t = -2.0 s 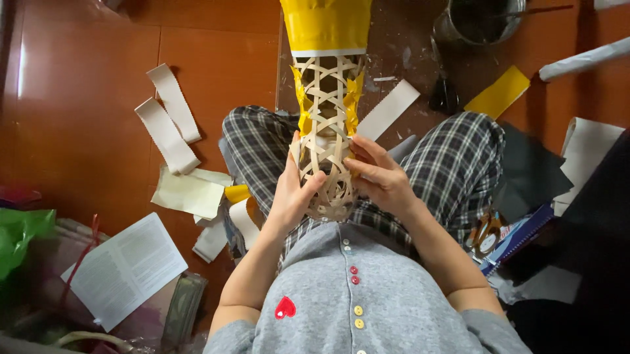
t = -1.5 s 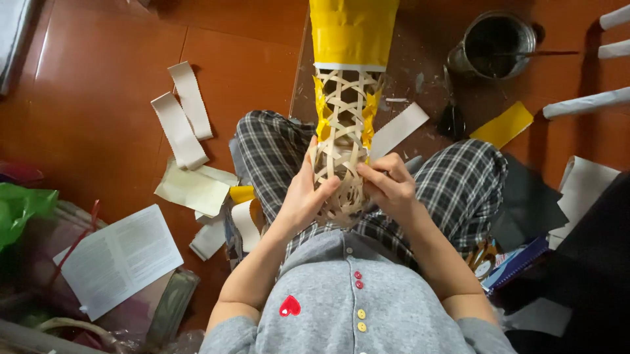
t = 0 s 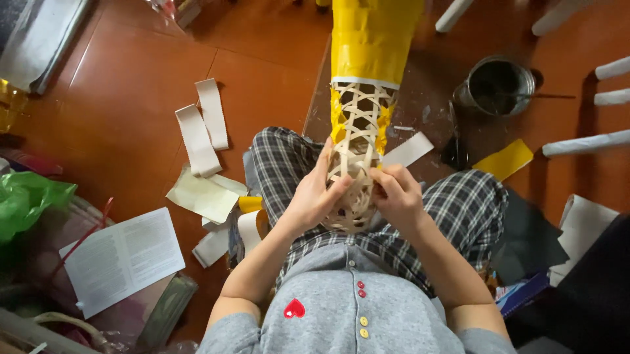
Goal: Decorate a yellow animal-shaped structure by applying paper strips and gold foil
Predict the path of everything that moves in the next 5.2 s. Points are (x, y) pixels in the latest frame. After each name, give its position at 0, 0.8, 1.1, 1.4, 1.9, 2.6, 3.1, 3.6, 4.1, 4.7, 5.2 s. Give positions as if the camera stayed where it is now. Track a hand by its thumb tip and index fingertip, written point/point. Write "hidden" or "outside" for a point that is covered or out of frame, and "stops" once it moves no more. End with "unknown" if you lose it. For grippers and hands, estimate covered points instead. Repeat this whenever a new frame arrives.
yellow animal figure with woven bamboo head: (364, 88) (415, 54) (423, 44) (420, 35) outside outside outside (400, 45) stops
left hand: (351, 177)/(331, 135) (373, 161)/(369, 111) (368, 141)/(383, 125) (356, 132)/(372, 107) (316, 51)/outside (344, 100)/(338, 71) (343, 97)/(335, 71) (295, 98)/(284, 88) (172, 233)/(169, 233) (207, 230)/(192, 243) (201, 240)/(195, 239)
right hand: (375, 178)/(368, 172) (435, 153)/(434, 145) (431, 147)/(428, 141) (431, 141)/(424, 133) outside (470, 21)/outside (400, 100)/(414, 75) (422, 157)/(428, 148) (421, 183)/(424, 176) (419, 191)/(421, 185) (422, 189)/(423, 182)

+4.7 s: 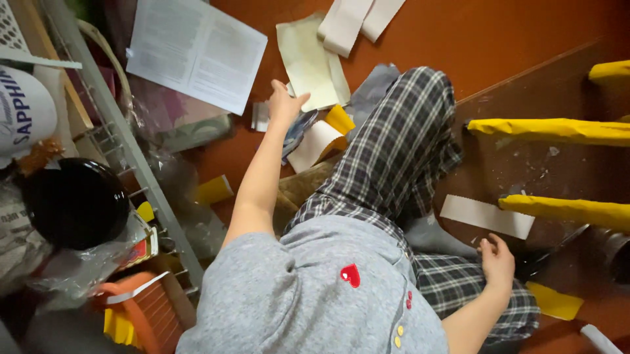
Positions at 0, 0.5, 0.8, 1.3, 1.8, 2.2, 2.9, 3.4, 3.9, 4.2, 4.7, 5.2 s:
yellow animal figure with woven bamboo head: (581, 162) (581, 162) (581, 162) (581, 162) (581, 162) (581, 162) (581, 162) (581, 162) outside outside outside outside
gold foil sheet: hidden hidden hidden (507, 211) outside hidden outside outside outside outside hidden hidden
left hand: (308, 92)/(285, 89) (290, 92)/(285, 85) (283, 86)/(283, 70) (518, 194)/(550, 197) (604, 249)/outside unknown
right hand: (485, 241)/(489, 236) (486, 239)/(490, 234) (486, 238)/(491, 232) (543, 243)/(585, 233) outside unknown

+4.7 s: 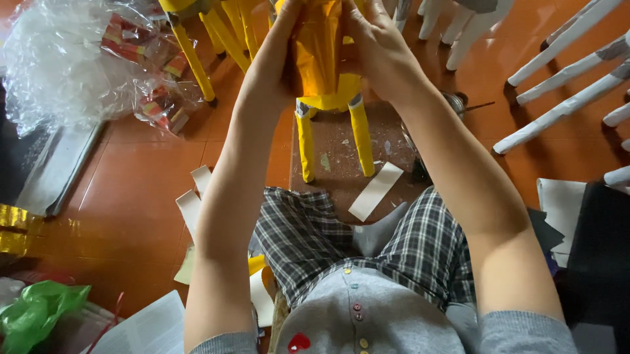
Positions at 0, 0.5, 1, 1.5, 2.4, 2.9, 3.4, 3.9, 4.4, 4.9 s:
yellow animal figure with woven bamboo head: (333, 93) (325, 85) (317, 81) (280, 39) (286, 63) (279, 68) (275, 67) (267, 66) (265, 66) (265, 61)
gold foil sheet: (317, 47) (304, 34) (300, 40) (295, 50) (316, 80) (305, 92) (304, 95) (303, 88) (296, 83) (295, 83)
left hand: outside/(330, 7) outside outside (264, 10)/(285, 4) (258, 87)/(272, 56) (270, 98)/(289, 68) (269, 88)/(272, 72) (264, 79)/(255, 87) (263, 74)/(251, 77) (266, 80)/(249, 77)
right hand: (345, 5)/outside (344, 57)/(340, 8) (318, 69)/(343, 19) (316, 86)/(332, 32) (311, 129)/(311, 92) (321, 137)/(310, 112) (318, 124)/(317, 113) (313, 124)/(318, 108) (310, 104)/(321, 95) (313, 136)/(310, 111)

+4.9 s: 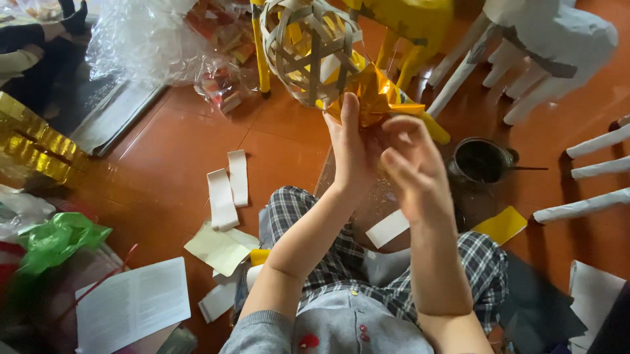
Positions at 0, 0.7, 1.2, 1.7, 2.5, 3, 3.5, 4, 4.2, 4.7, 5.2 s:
yellow animal figure with woven bamboo head: (340, 69) (332, 62) (338, 64) (329, 55) (328, 53) (324, 53) (321, 53) (316, 53) (312, 55) (313, 56) (308, 53)
gold foil sheet: (374, 96) (357, 93) (355, 95) (348, 92) (343, 94) (340, 93) (339, 92) (333, 87) stops
left hand: (352, 87)/(330, 80) (323, 81)/(326, 74) (321, 85)/(332, 87) (315, 79)/(330, 75) (313, 88)/(321, 75) (307, 84)/(324, 85) (308, 83)/(317, 77) (308, 78)/(316, 73) (304, 77)/(312, 72) (308, 76)/(313, 72) (306, 72)/(312, 73)
right hand: (381, 150)/(383, 126) (379, 138)/(375, 136) (351, 125)/(361, 115) (345, 126)/(354, 123) (342, 125)/(349, 131) (345, 124)/(350, 130) (343, 112)/(359, 68) (365, 100)/(369, 88) (357, 103)/(369, 96) (350, 98)/(361, 97) (358, 114)/(360, 105)

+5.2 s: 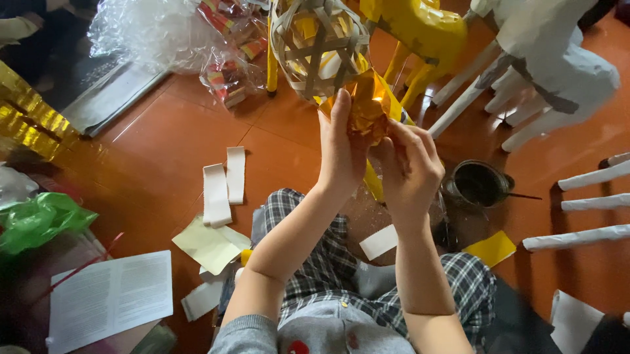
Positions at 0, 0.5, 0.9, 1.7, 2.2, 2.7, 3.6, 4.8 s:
yellow animal figure with woven bamboo head: (345, 67) (346, 68) (344, 66) (347, 71) (335, 69) (328, 76) (361, 89) (439, 81)
gold foil sheet: (367, 103) (370, 102) (367, 100) (363, 93) (371, 89) (369, 86) (404, 73) (448, 96)
left hand: (342, 86)/(344, 87) (347, 89)/(347, 84) (347, 95)/(346, 75) (338, 78)/(340, 73) (350, 77)/(351, 81) (347, 75)/(351, 73) (398, 52)/(407, 48) (448, 67)/(443, 63)
right hand: (389, 134)/(393, 126) (380, 121)/(403, 95) (379, 116)/(387, 57) (363, 127)/(357, 128) (362, 128)/(363, 126) (361, 127)/(362, 122) (394, 136)/(397, 116) (556, 99)/(586, 51)

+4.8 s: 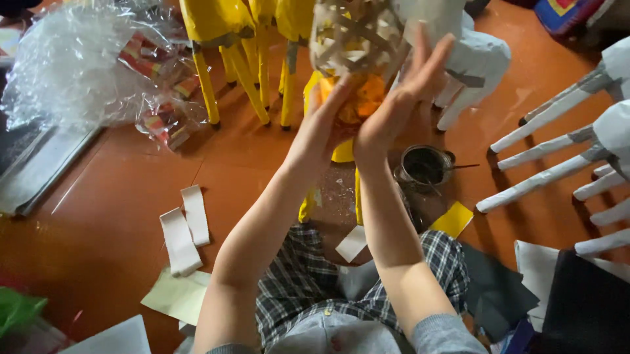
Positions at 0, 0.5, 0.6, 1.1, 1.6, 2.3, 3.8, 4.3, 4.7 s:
yellow animal figure with woven bamboo head: (346, 88) (343, 101) (345, 101) (346, 104) (349, 82) (348, 88) (333, 89) (340, 88) (333, 75)
gold foil sheet: (358, 100) (347, 91) (351, 93) (350, 95) (351, 95) (350, 96) (354, 91) (348, 93) (351, 87)
left hand: (347, 76)/(348, 72) (308, 58)/(330, 72) (310, 57)/(323, 63) (296, 57)/(294, 61) (357, 115)/(360, 108) (362, 119)/(362, 105) (354, 116)/(331, 80) (340, 117)/(326, 76) (339, 126)/(334, 71)

